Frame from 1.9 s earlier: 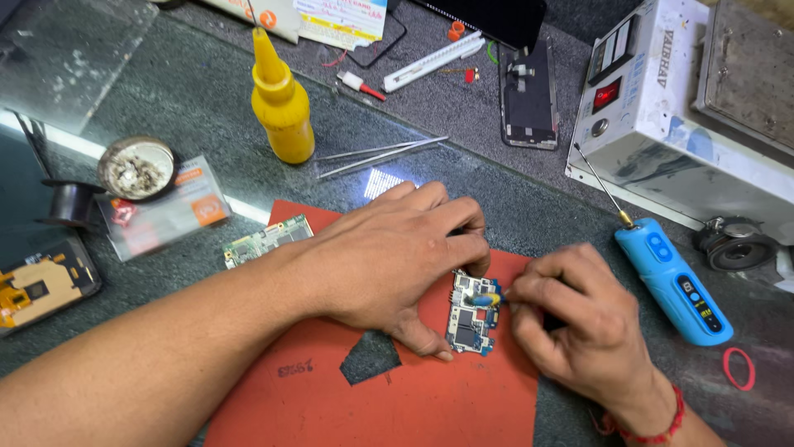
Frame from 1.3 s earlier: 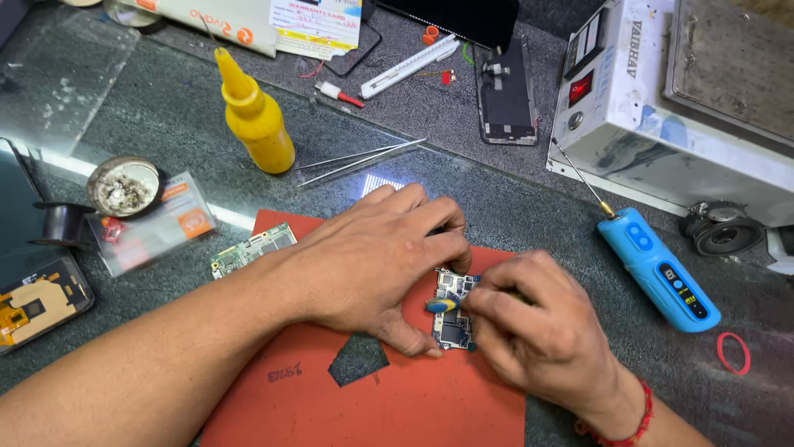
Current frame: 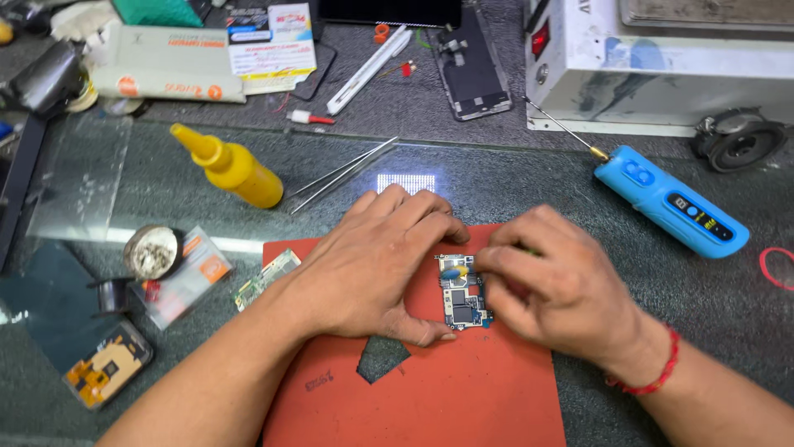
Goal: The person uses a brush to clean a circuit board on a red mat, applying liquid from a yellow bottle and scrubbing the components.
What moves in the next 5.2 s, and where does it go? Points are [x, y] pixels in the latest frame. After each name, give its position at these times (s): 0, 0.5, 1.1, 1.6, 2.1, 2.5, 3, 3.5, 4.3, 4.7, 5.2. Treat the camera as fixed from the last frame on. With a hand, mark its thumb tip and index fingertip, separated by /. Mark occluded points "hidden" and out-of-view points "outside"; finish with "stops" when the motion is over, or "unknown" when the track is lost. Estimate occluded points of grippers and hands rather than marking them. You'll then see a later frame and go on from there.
small blue and yellow brush: [464, 272] [489, 273] [466, 299] [468, 291] [484, 283] [473, 296] [485, 319] [490, 314] [483, 294] [462, 300] [459, 287]
left hand: [445, 343]/[459, 239] [439, 344]/[457, 238] [436, 344]/[456, 240] [437, 343]/[450, 255] [444, 339]/[454, 254] [445, 338]/[452, 253] [441, 339]/[449, 255] [436, 340]/[450, 255] [435, 337]/[446, 253] [444, 347]/[466, 254] [439, 338]/[464, 254]
right hand: [502, 276]/[495, 260] [515, 271]/[509, 257] [503, 297]/[495, 282] [504, 296]/[488, 283] [513, 288]/[509, 281] [497, 304]/[486, 291] [523, 311]/[523, 306] [524, 307]/[514, 297] [511, 300]/[498, 291] [500, 301]/[486, 291] [493, 289]/[485, 276]

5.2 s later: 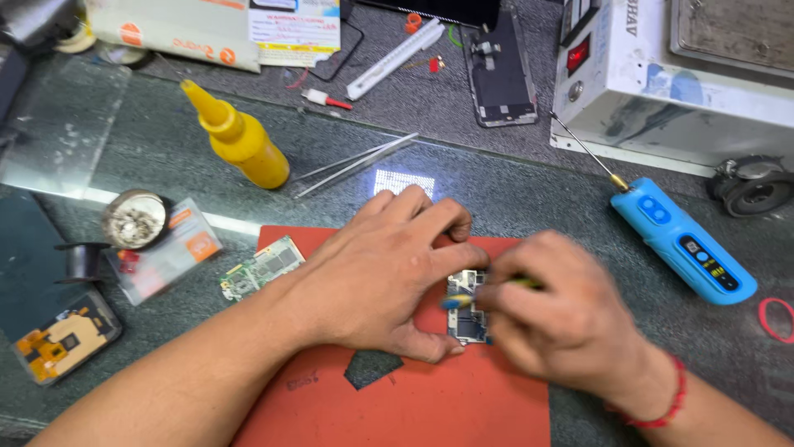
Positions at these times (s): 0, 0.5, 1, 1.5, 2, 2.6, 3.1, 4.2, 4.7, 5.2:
small blue and yellow brush: [465, 300] [469, 294] [475, 286] [487, 275] [488, 280] [492, 270] [482, 305] [472, 322] [470, 306] [469, 291]
left hand: [441, 353]/[473, 267] [441, 349]/[453, 257] [439, 352]/[463, 244] [442, 356]/[465, 265] [442, 354]/[461, 268] [445, 354]/[459, 265] [445, 353]/[462, 265] [447, 354]/[463, 265] [438, 357]/[446, 272] [435, 360]/[446, 272]
right hand: [499, 305]/[493, 292] [506, 302]/[508, 296] [499, 302]/[491, 295] [515, 282]/[511, 275] [508, 284]/[508, 283] [518, 284]/[517, 280] [502, 322]/[510, 312] [496, 321]/[515, 311] [506, 319]/[512, 313] [492, 299]/[483, 289]

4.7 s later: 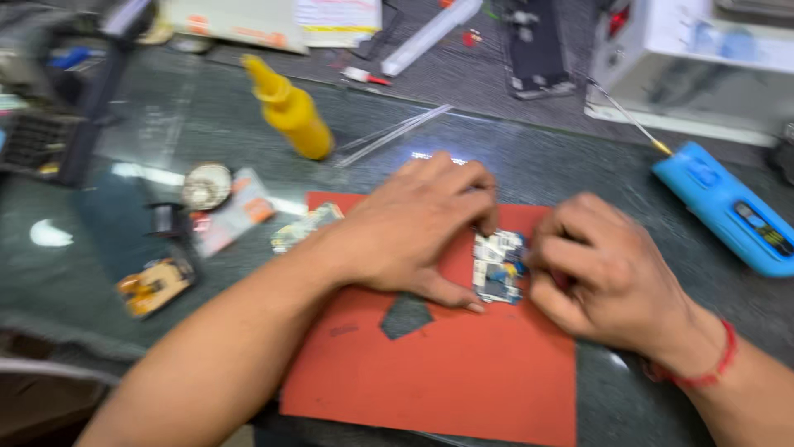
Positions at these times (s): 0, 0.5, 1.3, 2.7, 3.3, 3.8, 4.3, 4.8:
small blue and yellow brush: [511, 269] [513, 261] [516, 247] [532, 250] [528, 236] [502, 264] [488, 262] [502, 242]
right hand: [548, 284]/[553, 276] [537, 270]/[527, 259] [539, 264]/[536, 256] [533, 245]/[530, 236] [548, 247]/[542, 236] [538, 268]/[522, 251] [522, 269]/[506, 256] [530, 256]/[519, 248]

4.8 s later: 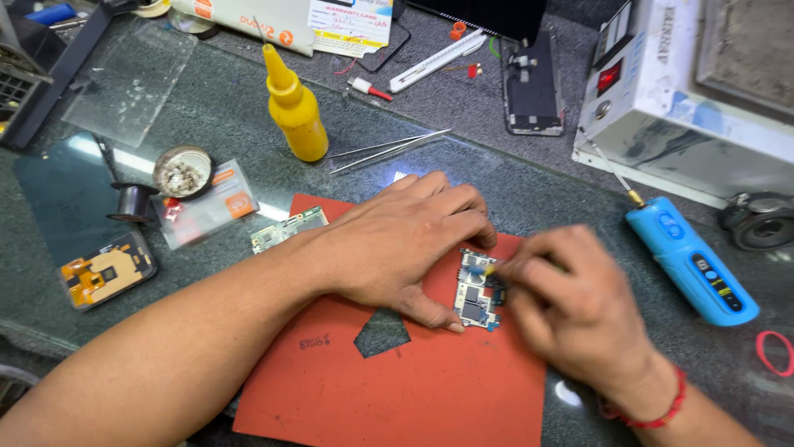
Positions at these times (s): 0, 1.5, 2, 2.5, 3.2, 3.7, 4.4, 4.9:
small blue and yellow brush: [490, 269] [493, 268] [509, 280] [526, 277] [530, 257] [528, 246] [493, 257] [491, 259]
blue and silver phone circuit board: [478, 291] [477, 288] [483, 290] [487, 277] [493, 280] [499, 279] [493, 280] [482, 275]
left hand: [449, 331]/[481, 249] [452, 330]/[477, 251] [453, 326]/[482, 250] [454, 314]/[482, 241] [458, 315]/[491, 244] [463, 315]/[504, 228] [461, 316]/[505, 207] [449, 313]/[501, 208]
right hand: [515, 286]/[507, 277] [528, 287]/[509, 276] [536, 290]/[526, 279] [549, 290]/[543, 279] [536, 276]/[544, 270] [532, 265]/[534, 260] [536, 275]/[521, 258] [526, 275]/[509, 260]

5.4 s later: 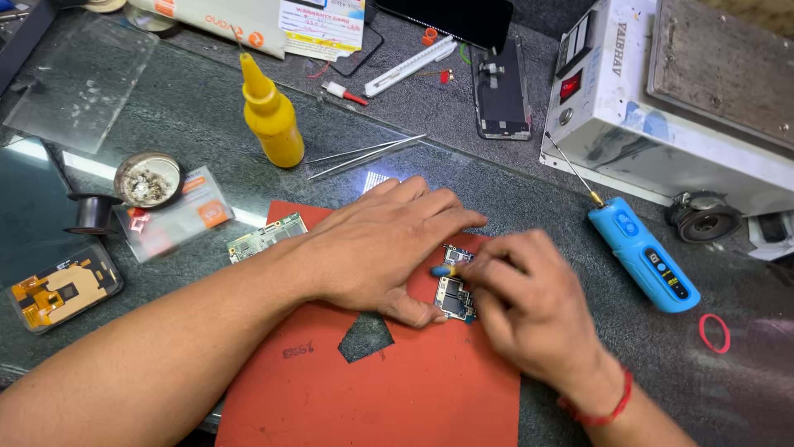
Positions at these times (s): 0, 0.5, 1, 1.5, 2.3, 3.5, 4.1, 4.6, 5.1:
small blue and yellow brush: [453, 271] [458, 285] [477, 281] [483, 286] [463, 307] [482, 278] [456, 282] [475, 258] [494, 255]
left hand: [429, 325]/[476, 218] [431, 328]/[474, 221] [429, 326]/[471, 229] [431, 324]/[456, 248] [424, 322]/[456, 246] [431, 322]/[457, 244] [428, 324]/[455, 243] [427, 325]/[457, 247] [440, 322]/[467, 240]
right hand: [489, 283]/[479, 272] [492, 293]/[475, 278] [502, 292]/[494, 281] [508, 297]/[500, 289] [492, 306]/[482, 295] [505, 292]/[502, 284] [483, 295]/[478, 291] [502, 275]/[498, 269] [505, 264]/[499, 258]

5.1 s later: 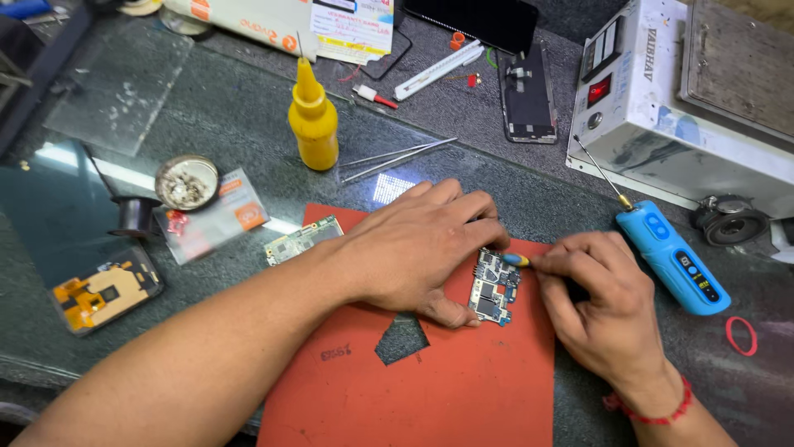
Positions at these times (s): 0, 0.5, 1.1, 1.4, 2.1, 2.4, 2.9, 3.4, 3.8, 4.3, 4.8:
small blue and yellow brush: [524, 262] [518, 258] [499, 251] [506, 254] [492, 275] [476, 287] [497, 312] [509, 312] [491, 319] [504, 319] [524, 334]
left hand: [470, 326]/[498, 245] [470, 329]/[496, 245] [463, 327]/[501, 237] [463, 331]/[503, 234] [462, 331]/[494, 252] [453, 330]/[489, 256] [464, 343]/[492, 251] [463, 349]/[482, 257] [454, 359]/[496, 261] [453, 364]/[499, 266] [460, 362]/[500, 265]
right hand: [534, 271]/[529, 265] [533, 275]/[530, 265] [528, 279]/[522, 270] [531, 277]/[527, 267] [525, 292]/[515, 287] [509, 290]/[501, 283] [535, 313]/[529, 303] [531, 332]/[522, 316] [519, 341]/[518, 328] [529, 341]/[525, 328] [540, 346]/[533, 336]

